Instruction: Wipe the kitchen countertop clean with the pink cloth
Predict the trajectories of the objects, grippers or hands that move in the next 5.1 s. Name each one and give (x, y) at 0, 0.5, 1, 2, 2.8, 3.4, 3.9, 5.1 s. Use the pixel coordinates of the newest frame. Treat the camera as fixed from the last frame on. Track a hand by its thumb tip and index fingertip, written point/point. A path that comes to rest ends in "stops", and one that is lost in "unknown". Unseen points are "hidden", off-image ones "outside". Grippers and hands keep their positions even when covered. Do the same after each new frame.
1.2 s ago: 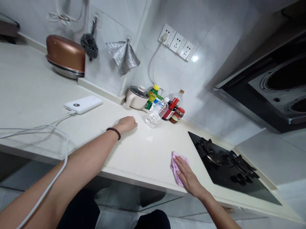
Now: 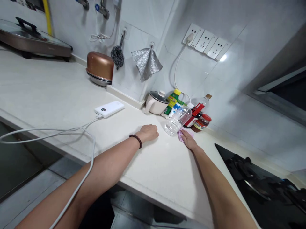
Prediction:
pink cloth: (183, 135) (180, 173) (203, 168) (211, 148) (235, 197) (194, 178) (186, 183) (198, 163)
right hand: (181, 135)/(179, 131) (179, 180)/(174, 163) (200, 171)/(197, 159) (208, 147)/(207, 145) (231, 199)/(227, 185) (188, 180)/(187, 166) (180, 189)/(178, 170) (194, 164)/(192, 154)

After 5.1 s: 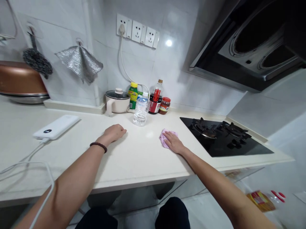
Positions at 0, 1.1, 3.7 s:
pink cloth: (168, 138) (129, 135) (110, 128)
left hand: (126, 131)/(122, 138) (122, 126)/(121, 131) (113, 128)/(115, 127)
right hand: (164, 141)/(162, 134) (125, 137)/(124, 129) unknown

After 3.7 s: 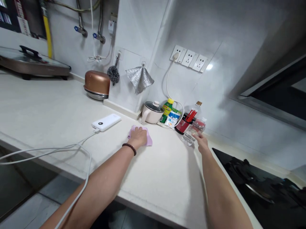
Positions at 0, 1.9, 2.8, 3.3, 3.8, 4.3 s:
pink cloth: (142, 136) (156, 149) (183, 154) (168, 149) (163, 142) (159, 136)
left hand: (144, 137)/(145, 136) (154, 127)/(151, 132) (151, 126)/(148, 132) (153, 125)/(151, 131) (164, 133)/(160, 136) (156, 129)/(154, 134)

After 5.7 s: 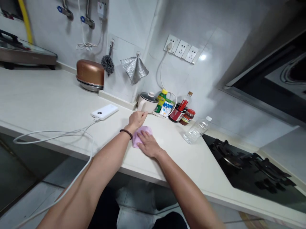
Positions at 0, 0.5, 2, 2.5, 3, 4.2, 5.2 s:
pink cloth: (142, 136) (217, 171) (152, 156) (186, 164) (214, 171) (169, 125) (164, 134)
left hand: (147, 112)/(145, 120) (149, 139)/(142, 147) (105, 141)/(98, 154) (134, 141)/(125, 153) (149, 123)/(147, 124) (150, 133)/(147, 134) (150, 133)/(148, 133)
right hand: (137, 144)/(138, 134) (213, 177)/(209, 167) (151, 167)/(149, 154) unknown

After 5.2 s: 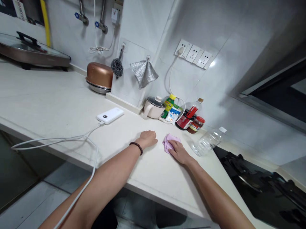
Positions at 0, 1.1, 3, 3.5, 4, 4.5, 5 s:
pink cloth: (171, 143) (164, 136) (168, 127) (175, 129) (181, 137) (185, 165) (187, 161)
right hand: (168, 149)/(168, 141) (160, 142)/(161, 134) (164, 129)/(165, 125) (171, 131)/(170, 127) (177, 139)/(178, 135) (185, 175)/(182, 161) (186, 171)/(183, 158)

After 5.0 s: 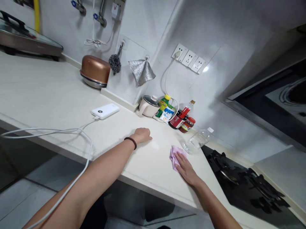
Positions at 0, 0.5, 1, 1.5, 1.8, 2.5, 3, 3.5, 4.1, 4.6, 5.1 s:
pink cloth: (177, 157) (171, 136) (166, 148) (169, 157) (171, 158) (141, 134) (154, 144) (130, 130) (153, 160) (126, 137) (144, 138)
left hand: (151, 139)/(147, 139) (151, 139)/(147, 139) (151, 139)/(146, 140) (152, 137)/(147, 139) (174, 160)/(175, 154) (145, 136)/(144, 130) (158, 151)/(158, 143) (135, 135)/(133, 127) (158, 170)/(157, 156) (131, 142)/(130, 133) (149, 143)/(146, 135)
right hand: (176, 166)/(174, 154) (168, 138)/(169, 134) (163, 156)/(163, 146) (188, 153)/(187, 143) (195, 155)/(191, 147) (192, 153)/(184, 149) (190, 153)/(183, 150) (190, 153)/(182, 150) (186, 153)/(179, 150) stops

